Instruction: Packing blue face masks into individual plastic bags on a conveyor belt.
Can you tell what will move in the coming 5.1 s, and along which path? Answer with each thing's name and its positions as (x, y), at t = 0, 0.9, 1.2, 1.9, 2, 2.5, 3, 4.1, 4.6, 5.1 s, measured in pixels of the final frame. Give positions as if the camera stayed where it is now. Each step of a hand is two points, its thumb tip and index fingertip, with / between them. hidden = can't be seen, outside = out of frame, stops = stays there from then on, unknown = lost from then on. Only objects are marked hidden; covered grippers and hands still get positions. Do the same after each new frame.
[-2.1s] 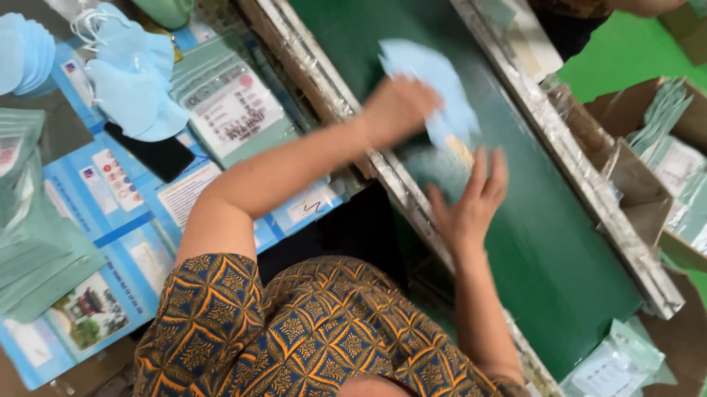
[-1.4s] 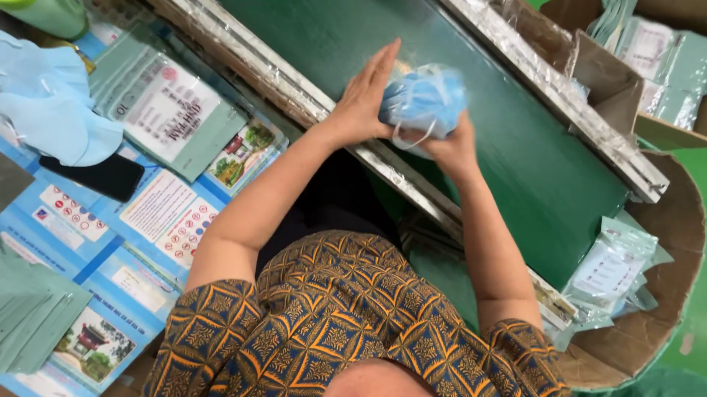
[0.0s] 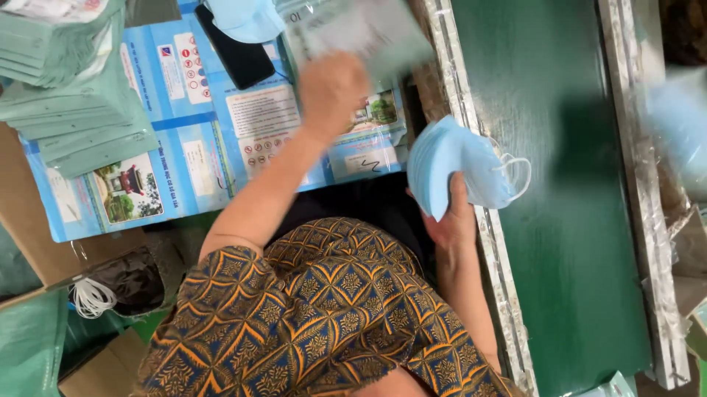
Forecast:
stack of blue face masks: (458, 168) (398, 198) (389, 191) (411, 181) (409, 174) (615, 257) hidden hidden hidden hidden
green printed plastic bag: (365, 39) (413, 192) (408, 180) (410, 183) (410, 171) (641, 261) hidden hidden hidden hidden
left hand: (361, 80)/(357, 80) (436, 159)/(436, 158) (431, 140)/(428, 140) (427, 156)/(426, 148) (412, 132)/(413, 128) (475, 135)/(488, 124) (503, 128)/(510, 118) (495, 150)/(499, 144) stops
right hand: (455, 174)/(445, 155) (424, 206)/(425, 194) (420, 201)/(422, 187) (457, 169)/(462, 164) (494, 174)/(496, 168) (641, 263)/(643, 274) (404, 187)/(412, 189) (392, 206)/(398, 190) stops

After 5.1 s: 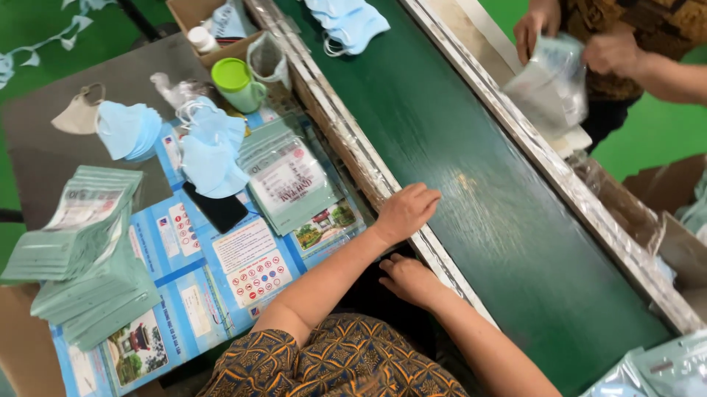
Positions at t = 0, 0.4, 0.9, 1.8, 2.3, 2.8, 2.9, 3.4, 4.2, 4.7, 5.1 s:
stack of blue face masks: (348, 19) (348, 19) (348, 19) (348, 19) (395, 97) (439, 145) (444, 147) (463, 182) (507, 204) (484, 194) (485, 240)
left hand: (436, 202)/(436, 197) (434, 205)/(435, 200) (434, 206)/(436, 200) (417, 160)/(420, 147) (402, 113)/(385, 74) (422, 151)/(437, 141) (425, 151)/(441, 142) (440, 218)/(444, 147) (474, 184)/(475, 180) (457, 218)/(462, 173) (441, 231)/(472, 214)
right hand: (384, 282)/(385, 268) (383, 288)/(386, 275) (382, 289)/(382, 273) (376, 290)/(379, 277) (371, 291)/(375, 277) (382, 266)/(380, 253) (431, 234)/(438, 213) (460, 216)/(481, 191) (513, 206)/(516, 194) (458, 215)/(512, 172) (477, 219)/(491, 186)

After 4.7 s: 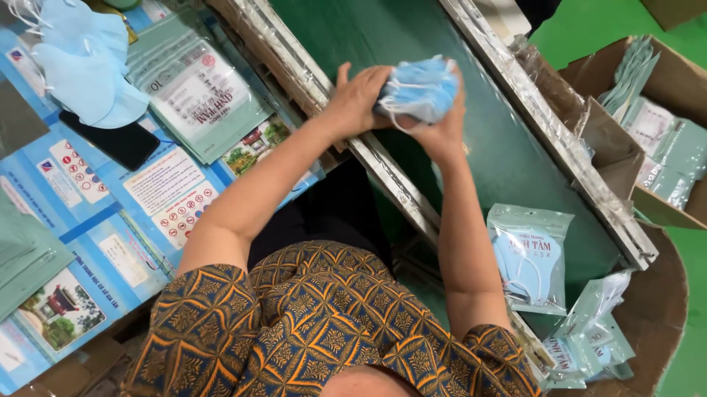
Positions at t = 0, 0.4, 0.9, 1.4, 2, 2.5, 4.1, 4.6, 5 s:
stack of blue face masks: (420, 90) (422, 144) (448, 74) (341, 119) (362, 119) (316, 190) hidden hidden (559, 252)
green printed plastic bag: (205, 101) (205, 101) (189, 105) (201, 89) (312, 163) (313, 184) (557, 246) stops
stack of blue face masks: hidden hidden hidden hidden hidden hidden outside outside (401, 61)
left hand: (392, 121)/(395, 65) (375, 139)/(407, 117) (219, 150)/(219, 141) (260, 125)/(256, 125) (288, 129)/(285, 121) (313, 144)/(315, 141) outside unknown
right hand: (392, 119)/(449, 60) (413, 121)/(427, 80) (430, 89)/(425, 79) (334, 134)/(325, 114) (359, 133)/(360, 116) (341, 184)/(346, 171) (395, 138)/(418, 104) (381, 135)/(401, 102) (397, 104)/(411, 72)

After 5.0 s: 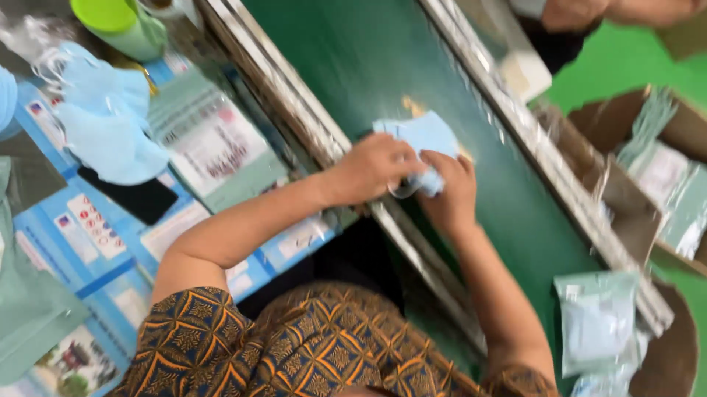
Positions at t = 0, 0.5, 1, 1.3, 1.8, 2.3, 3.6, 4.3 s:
stack of blue face masks: (420, 146) (459, 200) (468, 199) (460, 195) (454, 282) (412, 230) (357, 249) (351, 261)
green printed plastic bag: (221, 149) (221, 149) (221, 149) (221, 149) (221, 149) (223, 150) (349, 250) (361, 247)
left hand: (392, 172)/(412, 151) (423, 225)/(441, 160) (417, 232)/(425, 171) (432, 236)/(442, 172) (400, 265)/(436, 262) (222, 210)/(221, 207) (331, 234)/(333, 228) (342, 250)/(343, 236)
right hand: (415, 182)/(430, 153) (440, 223)/(461, 198) (451, 226)/(482, 199) (440, 228)/(477, 197) (441, 253)/(452, 215) (392, 256)/(394, 221) (367, 269)/(365, 255) (348, 256)/(351, 248)

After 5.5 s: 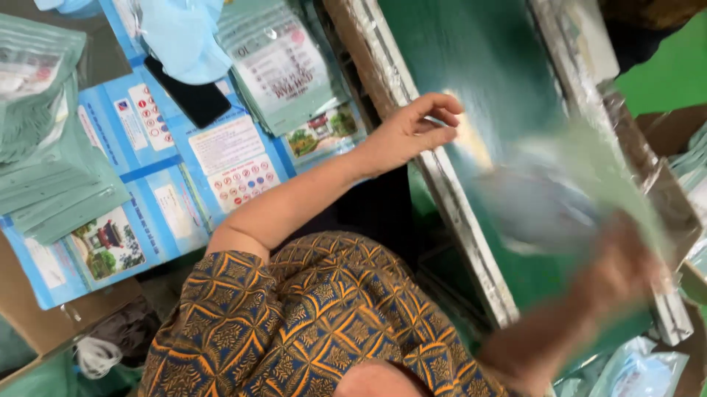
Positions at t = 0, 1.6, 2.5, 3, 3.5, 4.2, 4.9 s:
stack of blue face masks: (541, 207) (604, 358) stops
green printed plastic bag: (563, 198) (607, 356) stops
stack of blue face masks: hidden outside (488, 117) (473, 136) (492, 115) (469, 125) (446, 133)
green printed plastic bag: (287, 75) (287, 75) (287, 75) (287, 75) (287, 75) (288, 38) (387, 173)
left hand: (450, 136)/(457, 114) outside (453, 143)/(475, 49) (451, 149)/(458, 106) (339, 95)/(342, 78) (308, 81)/(301, 81) (388, 115)/(387, 102)
right hand: (592, 229)/(596, 227) (474, 97)/(490, 81) (463, 140)/(504, 114) (442, 144)/(491, 117) (455, 132)/(473, 105) (452, 139)/(458, 122) (443, 150)/(440, 136)

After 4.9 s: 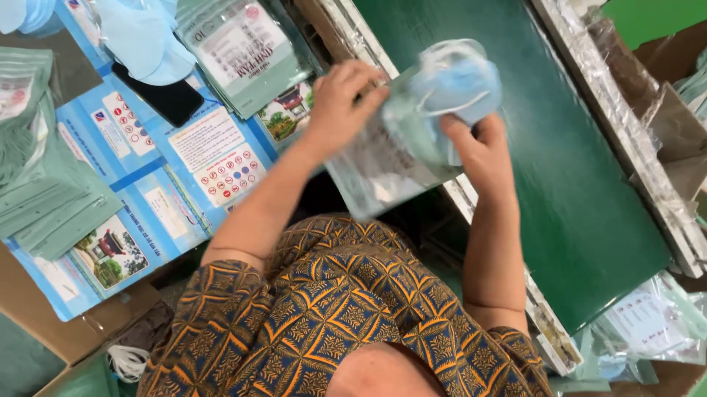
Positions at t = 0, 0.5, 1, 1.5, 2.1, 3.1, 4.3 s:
stack of blue face masks: (447, 99) (378, 156) (372, 143) (495, 132) hidden hidden hidden
green printed plastic bag: (389, 152) (388, 146) (391, 124) (519, 114) hidden hidden hidden
loose pile of blue face masks: (144, 39) (144, 39) (144, 39) (144, 39) (144, 39) (131, 49) outside
left hand: (383, 92)/(380, 78) (382, 127)/(381, 113) (363, 116)/(359, 105) (392, 96)/(406, 91) (190, 86)/(158, 51) (155, 77)/(144, 57) (209, 36)/(149, 9)
right hand: (447, 119)/(442, 104) (406, 132)/(408, 129) (433, 116)/(434, 107) (559, 108)/(570, 96) (500, 102)/(518, 80) (461, 114)/(460, 102) (429, 121)/(418, 98)

